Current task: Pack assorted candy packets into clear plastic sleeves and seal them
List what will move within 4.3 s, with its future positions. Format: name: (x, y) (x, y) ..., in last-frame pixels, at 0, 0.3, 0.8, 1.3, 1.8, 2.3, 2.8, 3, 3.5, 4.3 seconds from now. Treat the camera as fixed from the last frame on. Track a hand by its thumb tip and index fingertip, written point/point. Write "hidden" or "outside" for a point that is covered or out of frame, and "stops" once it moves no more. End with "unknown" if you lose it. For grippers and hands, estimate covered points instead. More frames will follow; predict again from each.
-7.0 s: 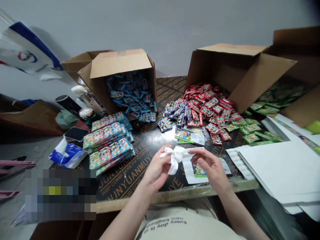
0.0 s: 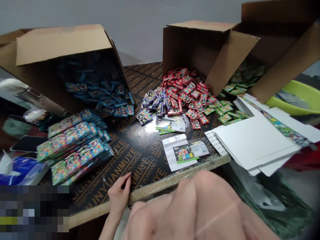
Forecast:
white paper tissue: hidden hidden hidden hidden (149, 152) (137, 165) (139, 158) (144, 154) (142, 166) (142, 165)

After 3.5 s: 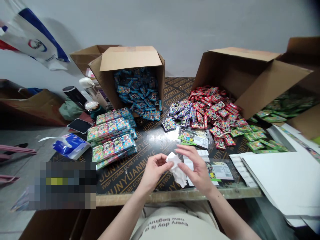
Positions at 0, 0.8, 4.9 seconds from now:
right hand: (178, 164)/(176, 152) (173, 171)/(172, 163) unknown

